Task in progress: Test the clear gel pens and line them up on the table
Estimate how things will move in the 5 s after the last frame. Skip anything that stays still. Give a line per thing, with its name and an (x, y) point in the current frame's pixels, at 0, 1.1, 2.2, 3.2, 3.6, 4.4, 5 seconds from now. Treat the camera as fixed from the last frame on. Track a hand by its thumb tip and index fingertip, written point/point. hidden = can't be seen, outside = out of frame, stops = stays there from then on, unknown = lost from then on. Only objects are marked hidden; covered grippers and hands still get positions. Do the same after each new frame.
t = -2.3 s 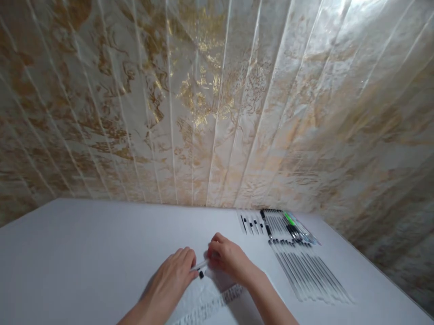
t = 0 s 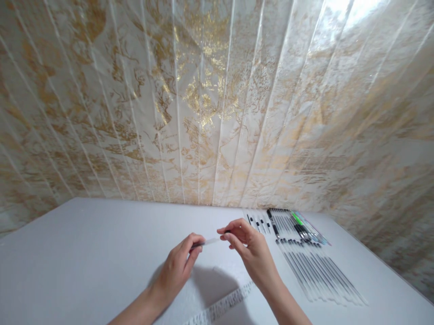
clear gel pen: (205, 242) (209, 245) (209, 245) (202, 239) (260, 217) outside (238, 283)
small black pen end cap: (224, 234) hidden hidden (221, 230) (299, 210) (260, 246) (240, 264)
left hand: (198, 248)/(204, 246) (201, 249)/(206, 250) (201, 249)/(206, 250) (204, 240)/(206, 240) (218, 272)/(228, 253) (186, 308)/(186, 314) (202, 282)/(197, 286)
right hand: (225, 234)/(225, 234) (219, 241)/(223, 255) (219, 241)/(220, 252) (213, 250)/(210, 248) (241, 228)/(246, 232) (228, 310)/(220, 314) (211, 289)/(219, 299)

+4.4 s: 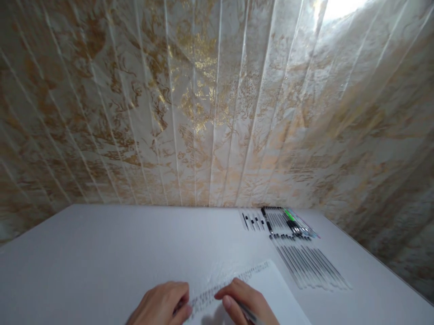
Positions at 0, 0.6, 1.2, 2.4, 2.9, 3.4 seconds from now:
clear gel pen: (246, 313) (232, 274) (221, 286) (221, 294) (224, 294) (238, 277)
small black pen end cap: (257, 235) (251, 265) (242, 283) (242, 292) (244, 293) (263, 284)
left hand: (186, 302)/(186, 308) (200, 277)/(195, 282) (194, 281)/(194, 285) (193, 276)/(194, 283) (194, 276)/(194, 283) (194, 273)/(198, 266)
right hand: (223, 297)/(217, 304) (208, 282)/(216, 291) (199, 293)/(204, 297) (197, 297)/(203, 304) (198, 296)/(206, 305) (214, 267)/(217, 272)

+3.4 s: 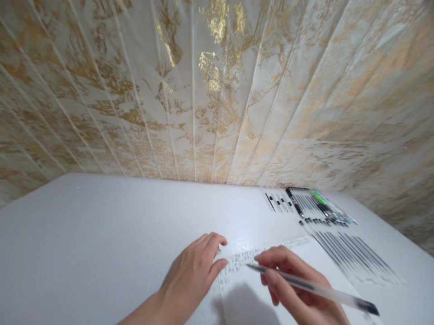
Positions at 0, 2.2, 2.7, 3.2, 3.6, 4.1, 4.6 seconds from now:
clear gel pen: (312, 287) (389, 257) stops
clear gel pen: hidden hidden hidden (249, 199) (240, 231) (294, 255) (259, 240)
black ink refill: hidden hidden hidden hidden (241, 235) (246, 254) (230, 215)
right hand: (264, 264)/(264, 268) (331, 219)/(320, 215) (261, 188)/(265, 188) (260, 203)/(254, 199) (246, 231)/(245, 230) (286, 231)/(271, 231) (261, 243)/(256, 255)

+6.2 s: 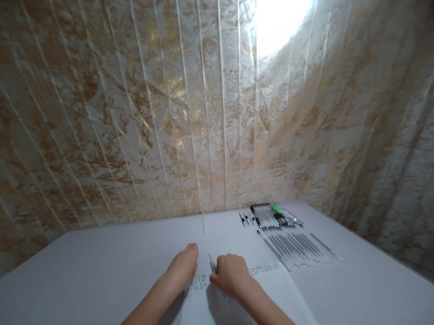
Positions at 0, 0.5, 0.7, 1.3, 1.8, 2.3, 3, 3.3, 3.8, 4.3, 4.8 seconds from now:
clear gel pen: (214, 269) (227, 262) (222, 258) (198, 263) (197, 268) (199, 272) (199, 270) (198, 271) (199, 271) (199, 271) (198, 276)
small black pen end cap: hidden hidden hidden (179, 257) (181, 256) (184, 255) (183, 249) (183, 250) (184, 249) (184, 248) (184, 252)
left hand: (195, 259)/(200, 257) (220, 220)/(218, 221) (211, 234)/(210, 233) (180, 243)/(187, 251) (188, 250)/(190, 258) (185, 247)/(190, 256) (184, 247)/(192, 241) (185, 249)/(189, 249) (186, 248)/(191, 246) (185, 246)/(190, 247) (188, 249)/(189, 252)
right hand: (217, 273)/(218, 271) (226, 257)/(227, 260) (217, 247)/(218, 253) (199, 269)/(197, 270) (203, 273)/(198, 273) (192, 265)/(195, 275) (193, 261)/(191, 270) (191, 264)/(193, 274) stops

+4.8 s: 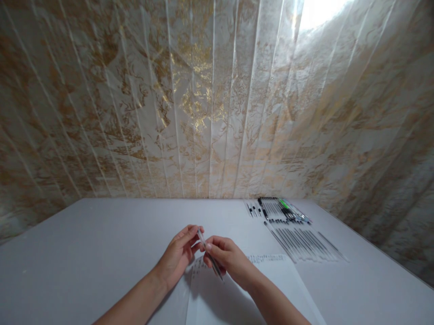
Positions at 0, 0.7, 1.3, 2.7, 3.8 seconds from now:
clear gel pen: (210, 254) (220, 231) (232, 269) (216, 283) (218, 281)
small black pen end cap: (199, 230) (224, 202) (255, 279) (234, 283) (235, 280)
left hand: (201, 228)/(201, 231) (211, 230)/(220, 247) (203, 260)/(198, 264) (189, 265)/(189, 271) (190, 266)/(189, 271)
right hand: (205, 241)/(205, 253) (222, 219)/(218, 227) (222, 266)/(220, 264) (193, 287)/(198, 293) (193, 282)/(200, 290)

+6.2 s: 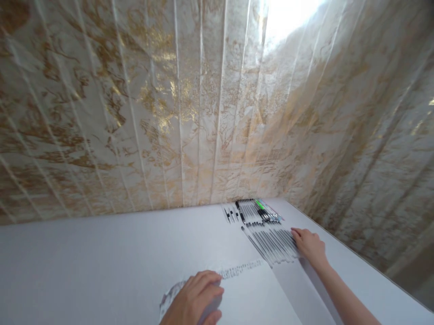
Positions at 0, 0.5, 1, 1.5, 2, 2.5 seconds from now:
clear gel pen: hidden hidden hidden (200, 230) (177, 251) (184, 251)
left hand: (218, 311)/(223, 297) (198, 287)/(210, 290) (192, 282)/(204, 283) (182, 264)/(186, 246) (169, 259)/(178, 243) (166, 256)/(171, 258)
right hand: (293, 231)/(291, 230) (227, 211)/(227, 207) (223, 211)/(222, 212) (205, 235)/(204, 235) (194, 244)/(188, 245) (196, 245)/(188, 244)

